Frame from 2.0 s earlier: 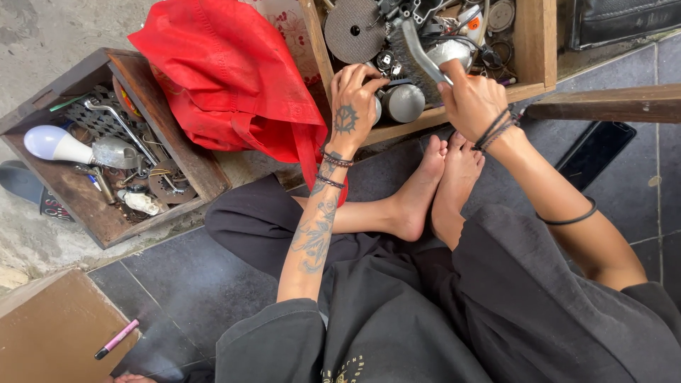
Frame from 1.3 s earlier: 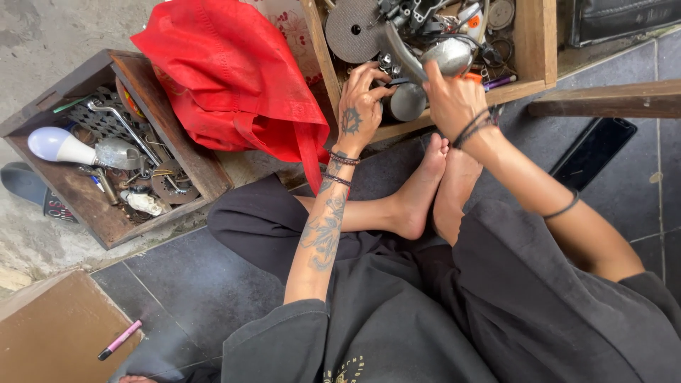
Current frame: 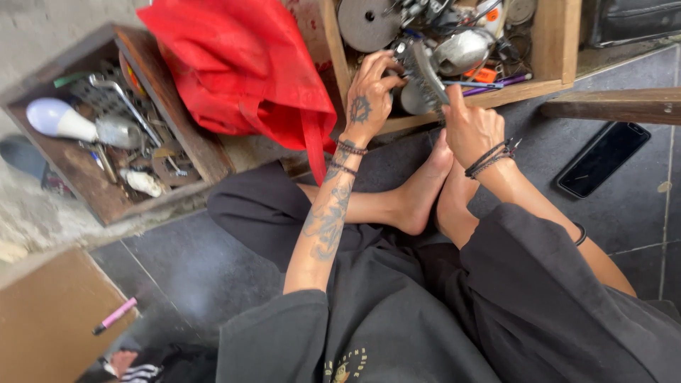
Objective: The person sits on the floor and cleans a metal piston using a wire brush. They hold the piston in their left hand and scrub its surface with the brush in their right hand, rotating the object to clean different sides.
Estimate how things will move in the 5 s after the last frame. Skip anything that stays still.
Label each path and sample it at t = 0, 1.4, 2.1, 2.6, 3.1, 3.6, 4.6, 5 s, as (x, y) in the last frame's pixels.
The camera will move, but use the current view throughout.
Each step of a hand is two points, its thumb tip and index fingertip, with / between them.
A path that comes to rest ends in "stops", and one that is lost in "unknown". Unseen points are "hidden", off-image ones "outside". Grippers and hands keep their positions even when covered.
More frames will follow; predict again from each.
wire brush with red handle: (431, 80) (422, 66) (439, 110) (425, 97) (432, 107) (438, 77) stops
left hand: (386, 85)/(404, 88) (379, 89)/(401, 89) (377, 89)/(405, 86) (376, 85)/(404, 82) (389, 53)/(406, 62) (386, 50)/(401, 55) stops
right hand: (449, 108)/(457, 95) (448, 86)/(450, 71) (463, 102)/(449, 98) (458, 94)/(452, 90) (454, 105)/(458, 98) (459, 78)/(470, 72) (467, 77)/(472, 72) (473, 78)/(476, 74)

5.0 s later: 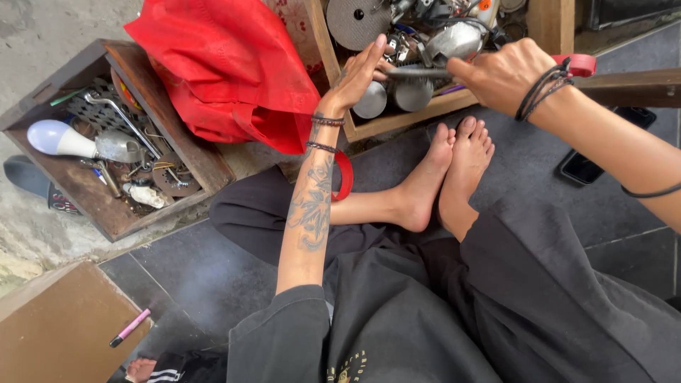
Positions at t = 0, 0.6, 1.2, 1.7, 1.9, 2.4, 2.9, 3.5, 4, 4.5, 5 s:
wire brush with red handle: (434, 73) (434, 86) (434, 88) (438, 84) (425, 47) (422, 37) (427, 41) (405, 46) (402, 60) (406, 56) (415, 47)
left hand: (377, 44)/(393, 50) (376, 41)/(393, 51) (376, 41)/(393, 54) (374, 51)/(395, 55) (380, 57)/(397, 51) (384, 59)/(398, 56) (390, 58)/(402, 74) (382, 54)/(395, 76) (378, 59)/(384, 79) (384, 70)/(386, 87) (393, 81)/(390, 82)
right hand: (473, 67)/(476, 62) (474, 77)/(463, 68) (473, 85)/(470, 78) (447, 115)/(452, 91) (433, 83)/(440, 39) (436, 70)/(436, 25) (441, 79)/(442, 34) (429, 97)/(420, 49) (427, 111)/(418, 66) (432, 104)/(424, 58) (436, 95)/(431, 46)

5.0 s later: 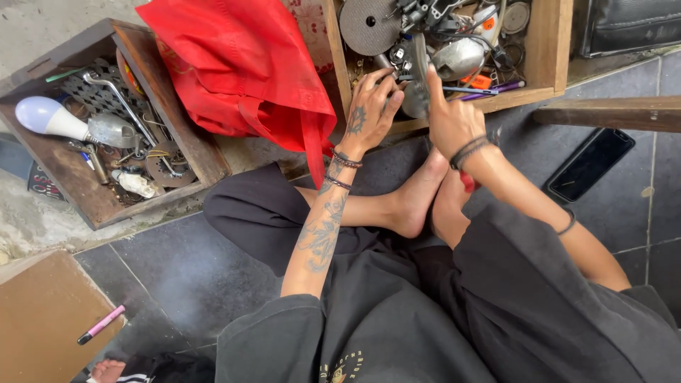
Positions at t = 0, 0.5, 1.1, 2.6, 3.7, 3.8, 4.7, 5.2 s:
wire brush with red handle: (421, 66) (384, 67) (505, 60) (400, 76) (389, 96) (385, 99) (405, 87) (399, 82)
metal piston: (414, 101) (414, 101) (413, 107) (369, 97) (370, 96) (370, 97) (370, 100) (372, 102)
left hand: (403, 94)/(397, 96) (389, 82)/(382, 64) (410, 100)/(422, 96) (384, 115)/(348, 109) (384, 117)/(347, 108) (383, 115)/(346, 108) (385, 121)/(348, 115) (388, 121)/(350, 113)
right hand: (438, 112)/(437, 66) (403, 124)/(404, 63) (502, 97)/(523, 52) (416, 99)/(422, 88) (413, 116)/(413, 105) (415, 118)/(415, 107) (428, 112)/(432, 100) (422, 109)/(424, 95)

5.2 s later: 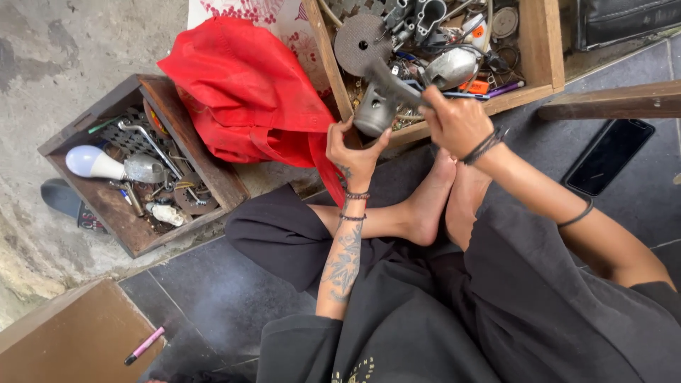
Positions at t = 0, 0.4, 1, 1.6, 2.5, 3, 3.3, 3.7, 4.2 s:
wire brush with red handle: (401, 88) (389, 107) (370, 78) (417, 53) (383, 121) (391, 116) (392, 112) (385, 129) (377, 125)
metal piston: (376, 111) (375, 107) (336, 110) (357, 115) (370, 129) (374, 129) (375, 130) (378, 125) (381, 130)
metal piston: hidden hidden (378, 115) (410, 96) (404, 97) stops
left hand: (393, 127)/(355, 123) (390, 124)/(353, 119) (333, 130)/(321, 129) (363, 135)/(337, 127) (385, 145)/(350, 129) (385, 146)/(356, 132) (385, 146)/(361, 132) (385, 146)/(364, 136) (386, 147)/(374, 137)
right hand: (427, 112)/(428, 98) (420, 124)/(419, 112) (382, 133)/(390, 86) (409, 110)/(436, 66) (410, 138)/(416, 133) (420, 137)/(423, 126) (424, 128)/(425, 116) (418, 139)/(414, 127) (409, 134)/(406, 118)

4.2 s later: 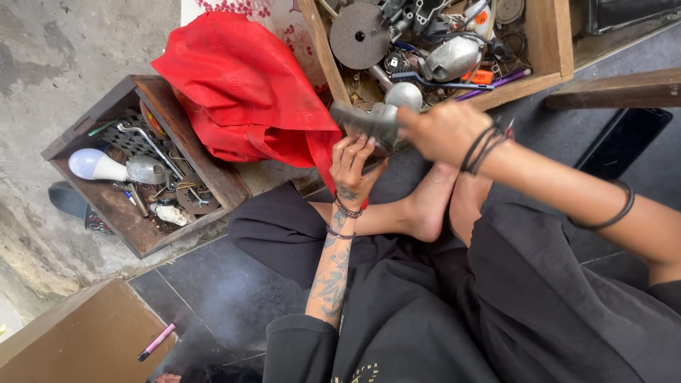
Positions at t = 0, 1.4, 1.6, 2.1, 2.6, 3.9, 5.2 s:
wire brush with red handle: (377, 124) (388, 95) (388, 96) (385, 93) (376, 117) (395, 95) (375, 113)
metal piston: (381, 130) (389, 126) (388, 130) (381, 128) (376, 129) (376, 133) (368, 138)
left hand: (386, 147)/(374, 138) (388, 159)/(390, 144) (387, 149)/(385, 141) (390, 148)/(370, 139) (388, 143)/(364, 135) (384, 154)/(351, 128) (381, 150)/(358, 141)
right hand: (410, 133)/(406, 116) (432, 111)/(433, 96) (424, 115)/(423, 98) (419, 115)/(417, 98) (412, 131)/(409, 115) (419, 118)/(430, 113) (406, 133)/(405, 118)

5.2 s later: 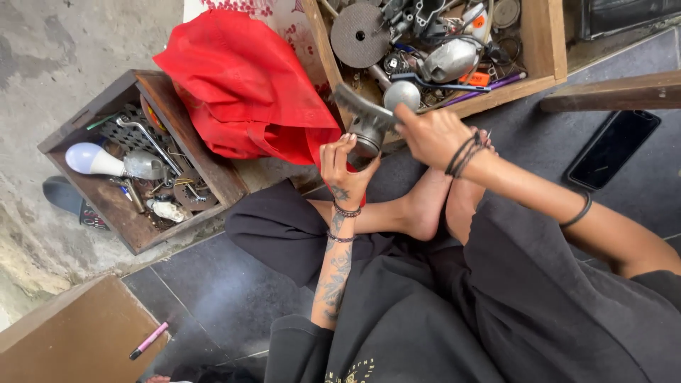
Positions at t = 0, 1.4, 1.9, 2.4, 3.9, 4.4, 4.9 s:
wire brush with red handle: (375, 111) (366, 127) (373, 113) (376, 104) (372, 122) (373, 111) (391, 81)
right hand: (405, 131)/(404, 116) (403, 140)/(401, 130) (404, 130)/(402, 121) (410, 121)/(408, 112) (404, 135)/(403, 126) (407, 127)/(404, 118) (421, 104)/(422, 91)

